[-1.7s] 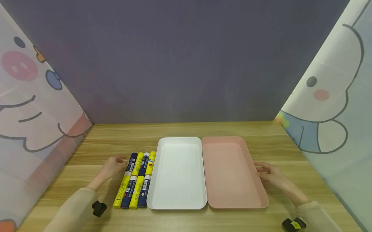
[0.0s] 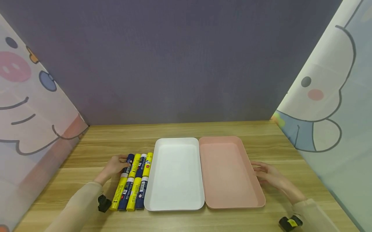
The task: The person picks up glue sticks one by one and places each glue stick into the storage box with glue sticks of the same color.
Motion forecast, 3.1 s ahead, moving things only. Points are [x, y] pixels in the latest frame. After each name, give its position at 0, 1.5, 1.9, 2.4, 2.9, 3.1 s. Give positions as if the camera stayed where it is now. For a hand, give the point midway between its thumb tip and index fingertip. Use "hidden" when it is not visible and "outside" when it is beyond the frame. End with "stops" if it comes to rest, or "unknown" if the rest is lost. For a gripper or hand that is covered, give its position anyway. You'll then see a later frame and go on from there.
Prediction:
navy blue glue stick: [128, 165] [144, 153] [153, 151] [165, 149] [175, 149] [179, 150]
left hand: [123, 164] [141, 149] [150, 147] [162, 147] [174, 147] [177, 148]

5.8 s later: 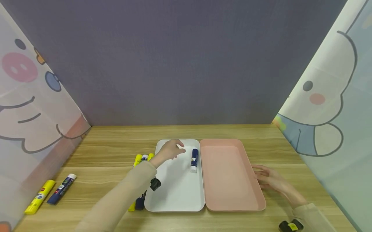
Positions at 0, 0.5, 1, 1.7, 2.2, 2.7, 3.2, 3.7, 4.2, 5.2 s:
navy blue glue stick: [62, 189] [62, 189] [62, 189] [62, 189] [62, 189] [62, 189] [61, 185] [59, 182] [61, 183] [67, 180]
left hand: [183, 151] [168, 146] [146, 145] [115, 152] [94, 160] [76, 170] [63, 176] [53, 180] [53, 184] [60, 181]

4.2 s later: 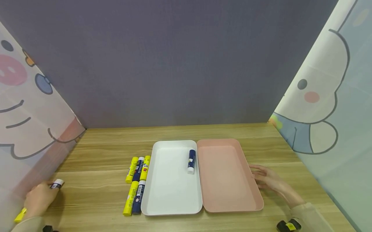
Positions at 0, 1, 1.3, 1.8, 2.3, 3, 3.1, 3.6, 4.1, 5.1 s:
navy blue glue stick: [51, 191] [56, 189] [63, 185] [80, 176] [93, 169] [112, 161] [115, 160] [126, 157] [136, 153] [157, 150]
left hand: [46, 190] [53, 187] [61, 181] [76, 171] [89, 164] [110, 156] [113, 155] [122, 152] [133, 147] [155, 144]

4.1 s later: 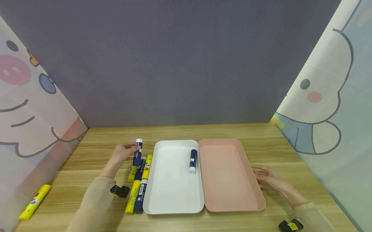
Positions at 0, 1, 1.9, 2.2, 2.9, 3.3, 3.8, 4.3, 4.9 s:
navy blue glue stick: [138, 152] [159, 149] [176, 152] [180, 155] [183, 158] [182, 159] [187, 161] stops
left hand: [135, 146] [157, 144] [176, 148] [179, 151] [182, 155] [182, 157] [181, 156] [180, 154] [179, 152]

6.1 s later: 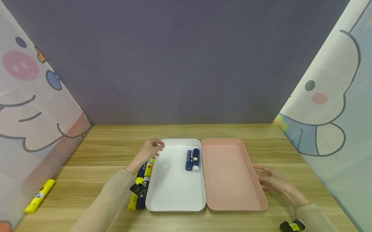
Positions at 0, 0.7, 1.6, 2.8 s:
left hand: [162, 147] [135, 149] [110, 160] [68, 175]

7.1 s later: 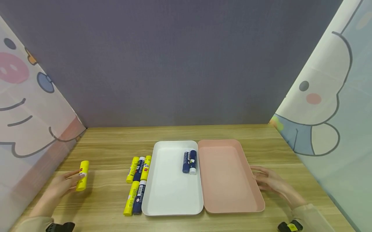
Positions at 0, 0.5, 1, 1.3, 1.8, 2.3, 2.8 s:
yellow glue stick: [83, 175] [97, 168] [115, 160] [125, 157] [137, 154] [147, 154] [160, 151]
left hand: [76, 175] [90, 168] [110, 159] [119, 156] [133, 153] [143, 152] [157, 150]

